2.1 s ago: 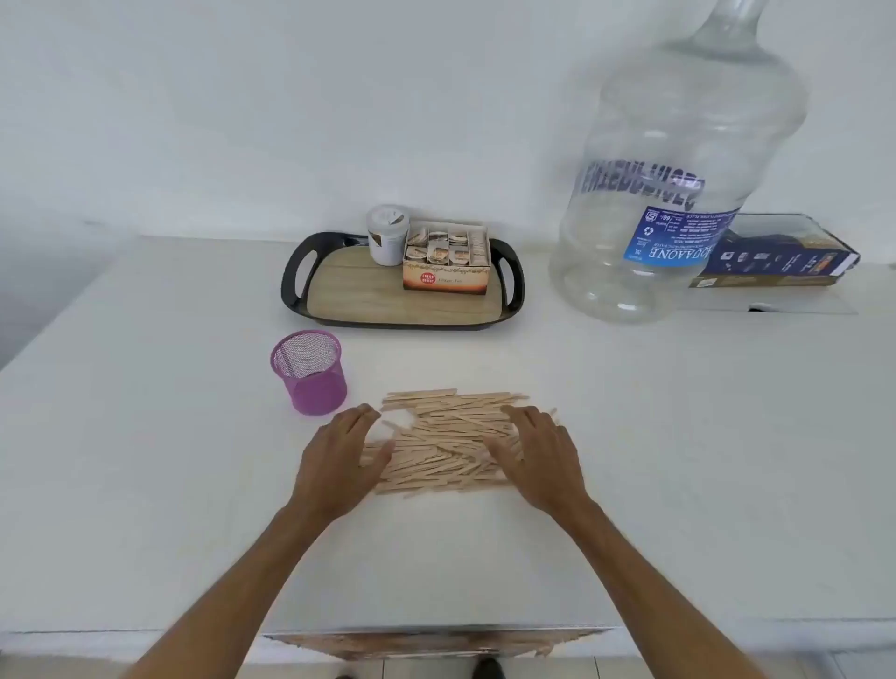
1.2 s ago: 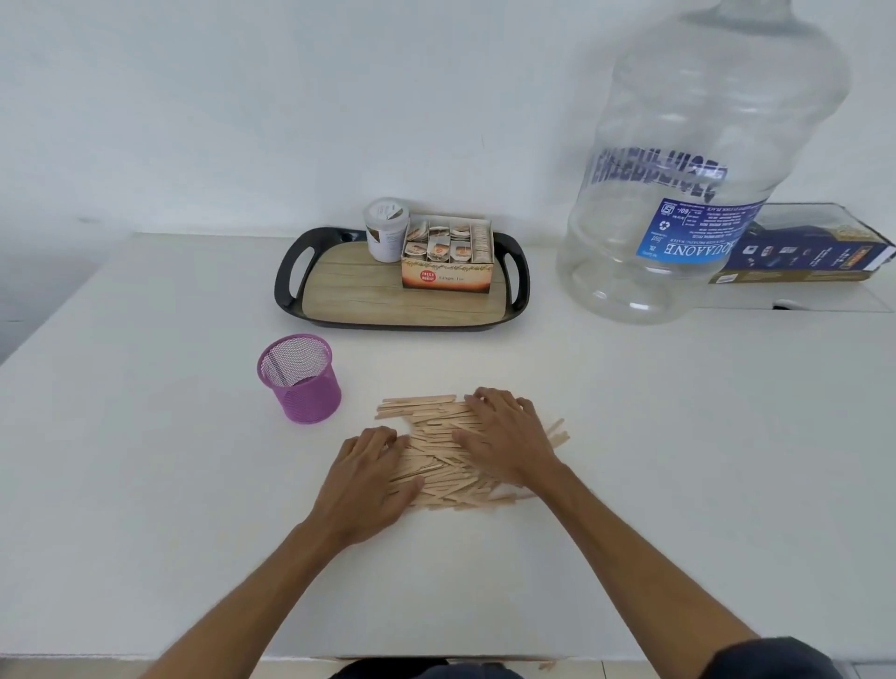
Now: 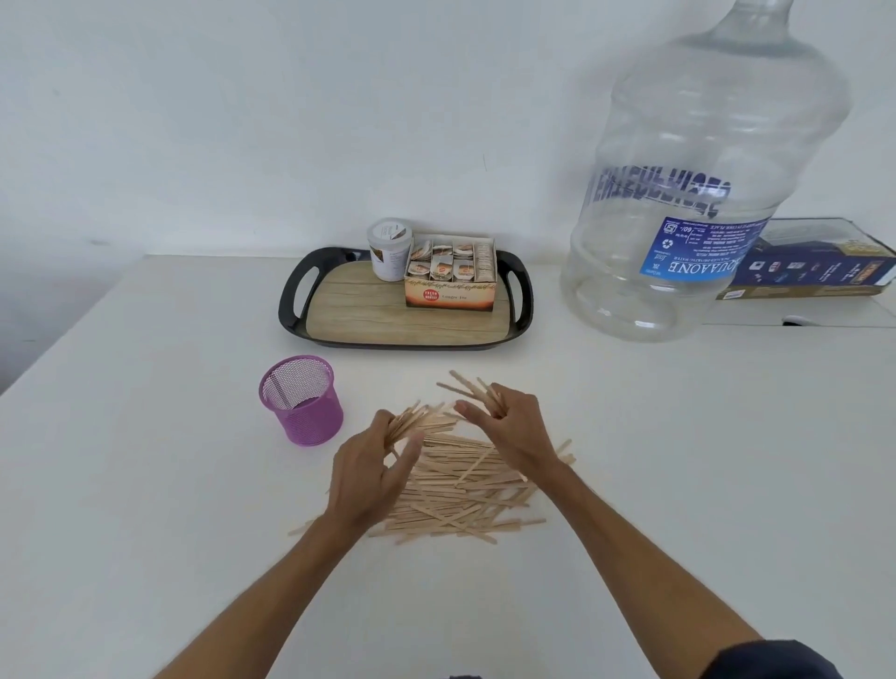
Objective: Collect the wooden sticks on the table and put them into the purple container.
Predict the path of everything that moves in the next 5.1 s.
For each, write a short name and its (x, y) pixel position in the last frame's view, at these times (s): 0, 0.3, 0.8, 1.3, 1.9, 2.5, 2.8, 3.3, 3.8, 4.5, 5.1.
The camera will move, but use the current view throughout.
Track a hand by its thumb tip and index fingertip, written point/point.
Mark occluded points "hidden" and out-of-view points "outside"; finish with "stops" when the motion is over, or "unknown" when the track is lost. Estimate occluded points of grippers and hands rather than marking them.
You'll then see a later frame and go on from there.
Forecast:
bunch of wooden sticks: (410, 420) (393, 400) (391, 398) (393, 412) (393, 425) (396, 417) (394, 420) (393, 426) (391, 420) (334, 364) (260, 354)
bunch of wooden sticks: (480, 396) (510, 367) (503, 389) (504, 404) (496, 414) (493, 407) (495, 406) (491, 411) (491, 410) (431, 362) (323, 378)
left hand: (417, 431)/(398, 443) (415, 386)/(391, 426) (417, 382)/(394, 431) (420, 386)/(390, 433) (412, 403)/(385, 441) (423, 392)/(412, 417) (418, 388)/(407, 436) (411, 396)/(407, 448) (416, 393)/(395, 439) (348, 332)/(377, 379) (264, 317)/(298, 353)
right hand: (456, 400)/(502, 418) (483, 356)/(509, 407) (486, 376)/(505, 414) (489, 380)/(503, 426) (477, 394)/(499, 434) (477, 384)/(493, 430) (479, 382)/(495, 426) (475, 387)/(492, 428) (473, 388)/(493, 431) (429, 316)/(429, 360) (311, 328)/(307, 364)

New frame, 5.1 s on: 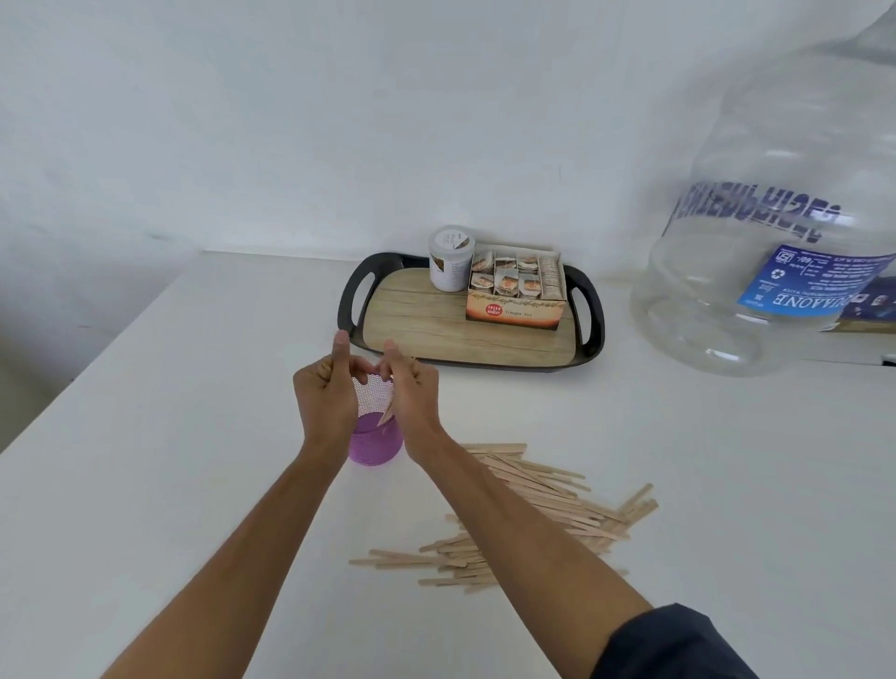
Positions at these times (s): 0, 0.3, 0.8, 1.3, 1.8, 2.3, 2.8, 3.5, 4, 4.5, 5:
bunch of wooden sticks: (336, 372) (369, 418) hidden hidden hidden hidden hidden hidden hidden hidden hidden
bunch of wooden sticks: (398, 400) (379, 414) hidden hidden hidden hidden hidden hidden hidden hidden hidden
bunch of wooden sticks: hidden hidden hidden hidden (487, 484) (487, 455) (510, 453) (474, 401) (471, 408) (480, 405) (489, 402)
bunch of wooden sticks: hidden hidden hidden hidden (538, 477) (557, 449) (582, 424) (596, 409) (591, 423) (576, 439) (577, 436)
left hand: (341, 333)/(374, 373) (350, 337)/(368, 371) (491, 494)/(480, 475) (523, 545)/(504, 502) (497, 507)/(500, 492) (476, 485)/(492, 482) (488, 459)/(498, 463) (500, 395)/(484, 433) (494, 384)/(478, 436) (506, 387)/(475, 434) (516, 395)/(491, 430)
right hand: (385, 345)/(382, 385) (408, 337)/(382, 365) (514, 441)/(510, 436) (538, 496)/(541, 468) (537, 476)/(534, 472) (575, 450)/(564, 449) (600, 429)/(603, 450) (536, 421)/(591, 447) (555, 405)/(592, 449) (555, 415)/(570, 466) (557, 413)/(572, 465)

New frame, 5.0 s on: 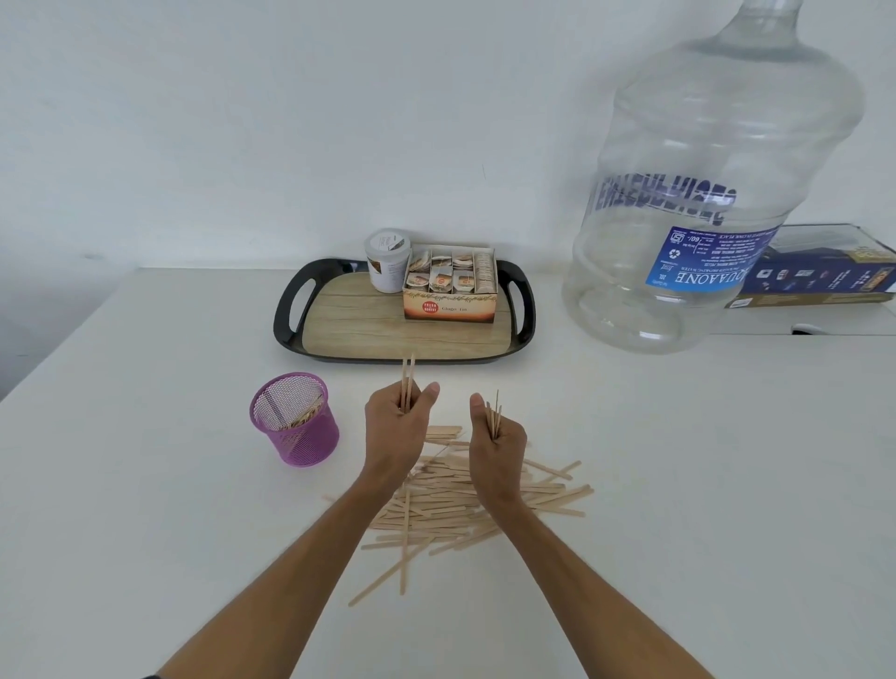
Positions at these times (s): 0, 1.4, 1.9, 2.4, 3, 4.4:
bunch of wooden sticks: (407, 392) (410, 436) (405, 416) (406, 425) (406, 410) (267, 352)
bunch of wooden sticks: (494, 419) (486, 428) (487, 423) (485, 426) (483, 429) (337, 346)
left hand: (434, 384)/(410, 419) (438, 406)/(431, 431) (432, 383)/(428, 395) (434, 398)/(411, 442) (440, 378)/(418, 423) (200, 267)/(254, 331)
right hand: (475, 399)/(489, 446) (467, 405)/(481, 455) (467, 399)/(481, 446) (466, 401)/(479, 449) (462, 405)/(478, 450) (331, 305)/(326, 352)

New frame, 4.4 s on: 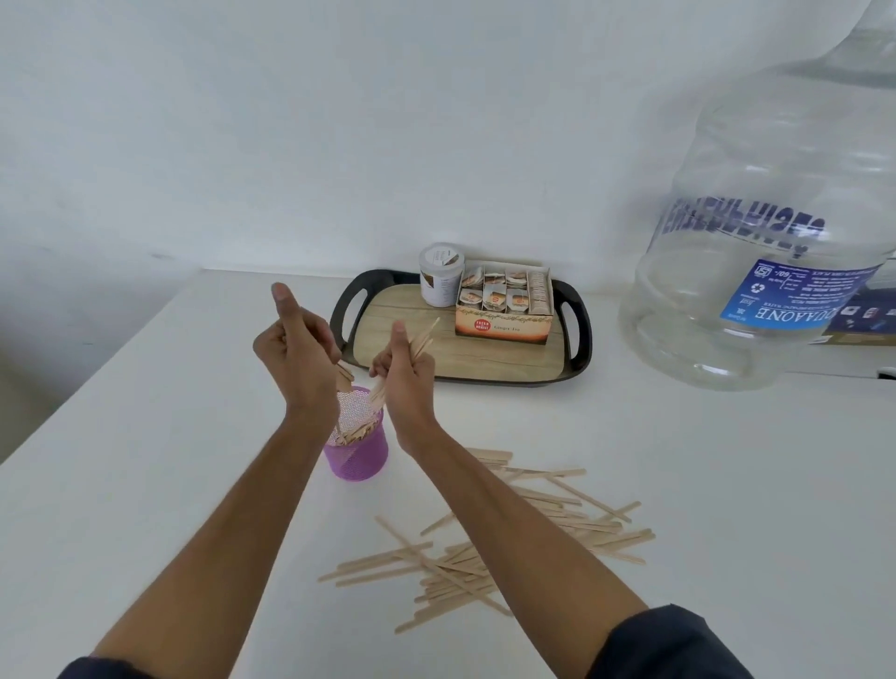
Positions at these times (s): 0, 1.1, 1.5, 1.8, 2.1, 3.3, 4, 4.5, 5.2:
bunch of wooden sticks: (336, 371) (348, 424) hidden hidden hidden hidden hidden hidden hidden
bunch of wooden sticks: (400, 367) (361, 417) hidden hidden hidden hidden hidden hidden hidden
bunch of wooden sticks: hidden hidden hidden hidden hidden (477, 489) (477, 452) (454, 422) (463, 452)
bunch of wooden sticks: hidden hidden hidden hidden hidden (525, 469) (547, 426) (566, 416) (542, 445)
left hand: (281, 284)/(325, 349) (326, 343)/(346, 383) (374, 396)/(372, 414) (490, 576)/(457, 512) (498, 592)/(475, 540) (432, 551)/(469, 527) (460, 466)/(466, 484) (488, 427)/(478, 455) (492, 420)/(470, 473)
right hand: (396, 324)/(390, 372) (367, 365)/(349, 382) (422, 386)/(411, 388) (491, 469)/(499, 446) (512, 513)/(515, 481) (533, 476)/(522, 470) (563, 434)/(556, 458) (524, 412)/(567, 451) (522, 427)/(543, 475)

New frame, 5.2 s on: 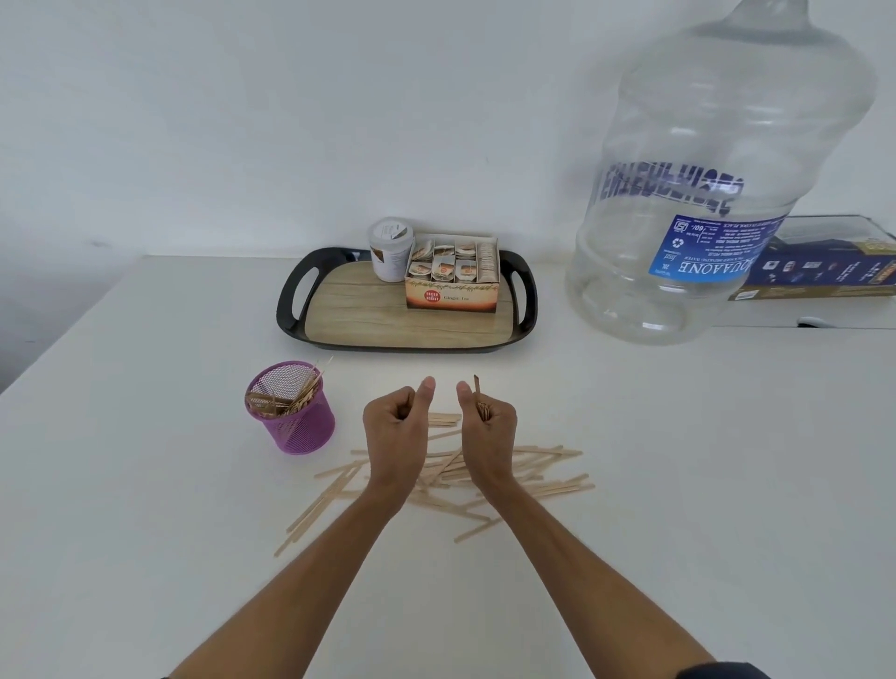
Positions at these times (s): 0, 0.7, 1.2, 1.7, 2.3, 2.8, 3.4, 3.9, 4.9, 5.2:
bunch of wooden sticks: (403, 410) (417, 409) (339, 376) (258, 349) (268, 392) (280, 403) hidden hidden hidden hidden
bunch of wooden sticks: (480, 400) (478, 409) (415, 377) (313, 342) (295, 385) (296, 389) hidden hidden hidden hidden
left hand: (429, 378)/(409, 429) (446, 387)/(425, 424) (316, 271)/(346, 328) (189, 257)/(247, 306) (253, 302)/(274, 342) (280, 323)/(292, 356) (267, 345)/(280, 357) (244, 335)/(249, 324) (233, 381)/(264, 355) (246, 389)/(270, 365)
right hand: (462, 385)/(480, 427) (462, 389)/(478, 431) (426, 311)/(427, 353) (322, 298)/(308, 343) (315, 322)/(289, 366) (303, 336)/(290, 351) (292, 344)/(287, 357) (301, 337)/(296, 346) (265, 367)/(267, 362) (287, 390)/(282, 374)

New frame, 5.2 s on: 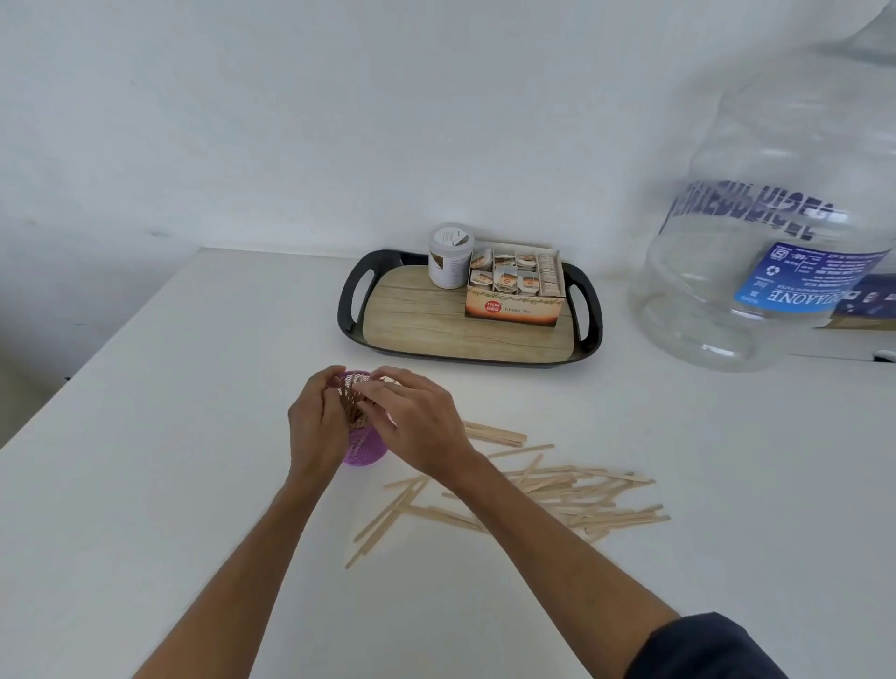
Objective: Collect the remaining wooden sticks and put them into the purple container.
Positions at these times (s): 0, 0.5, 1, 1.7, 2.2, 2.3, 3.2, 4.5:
bunch of wooden sticks: hidden hidden hidden (491, 482) (501, 473) (503, 471) (500, 454) (489, 379)
bunch of wooden sticks: hidden (562, 497) (569, 492) (562, 482) (571, 480) (572, 482) (579, 483) (607, 421)
left hand: (323, 396)/(346, 372) (388, 452)/(362, 425) (490, 530)/(441, 480) (507, 488)/(508, 472) (507, 478)/(512, 477) (497, 486)/(505, 486) (479, 459)/(495, 455) (490, 393)/(496, 410)
right hand: (367, 401)/(362, 383) (539, 466)/(529, 441) (597, 531)/(578, 486) (574, 497)/(559, 476) (589, 521)/(584, 473) (589, 510)/(583, 475) (597, 478)/(585, 475) (608, 426)/(593, 419)

